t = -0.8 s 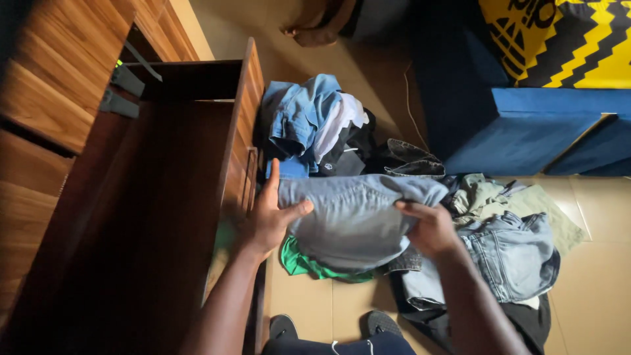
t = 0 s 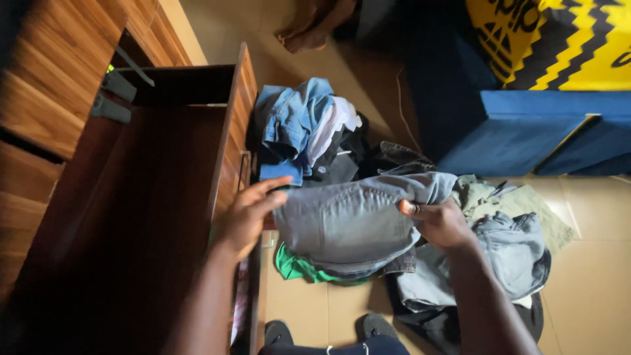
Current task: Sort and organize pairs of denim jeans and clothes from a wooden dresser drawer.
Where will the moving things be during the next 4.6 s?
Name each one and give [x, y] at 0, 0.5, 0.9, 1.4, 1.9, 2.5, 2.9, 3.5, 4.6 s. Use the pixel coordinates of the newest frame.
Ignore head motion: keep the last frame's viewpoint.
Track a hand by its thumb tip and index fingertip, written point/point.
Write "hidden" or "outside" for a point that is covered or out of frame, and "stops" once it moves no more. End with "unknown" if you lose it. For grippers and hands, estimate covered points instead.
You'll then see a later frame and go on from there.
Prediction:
light blue jeans with dark blue band: [350, 225] [348, 238] [337, 242] [313, 216] [324, 204] [365, 241] [402, 245] [485, 248] [336, 220]
left hand: [279, 194]/[288, 180] [280, 163]/[299, 165] [278, 171]/[301, 171] [277, 185]/[305, 181] [299, 205]/[326, 202] [359, 224]/[358, 232] [375, 222]/[377, 236] [494, 258]/[480, 256] [304, 226]/[312, 214]
right hand: [413, 217]/[405, 201] [402, 151]/[395, 150] [374, 210]/[366, 196] [319, 234]/[318, 194] [346, 229]/[340, 194] [364, 243]/[376, 210] [424, 243]/[423, 235] [495, 253]/[487, 244] [383, 207]/[386, 195]

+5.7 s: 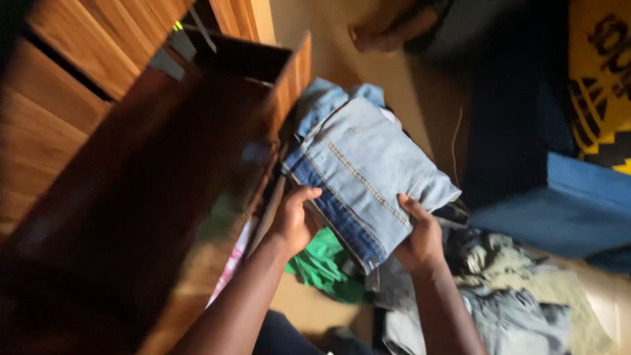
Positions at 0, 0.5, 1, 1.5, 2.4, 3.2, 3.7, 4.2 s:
light blue jeans with dark blue band: [365, 179] [253, 120] [231, 137] [235, 127] [239, 127] [239, 126] [243, 126] [255, 142]
left hand: [315, 188]/[327, 170] [168, 132]/[204, 136] [207, 153]/[209, 167] [215, 148]/[217, 147] [215, 139]/[212, 138] [213, 138]/[213, 138] [218, 142]/[218, 141] [230, 161]/[238, 163]
right hand: [405, 195]/[385, 188] [295, 111]/[293, 113] [241, 95]/[258, 91] [262, 84]/[267, 92] [268, 84]/[263, 89] [267, 87]/[264, 92] [269, 87]/[270, 93] [262, 98]/[272, 92]

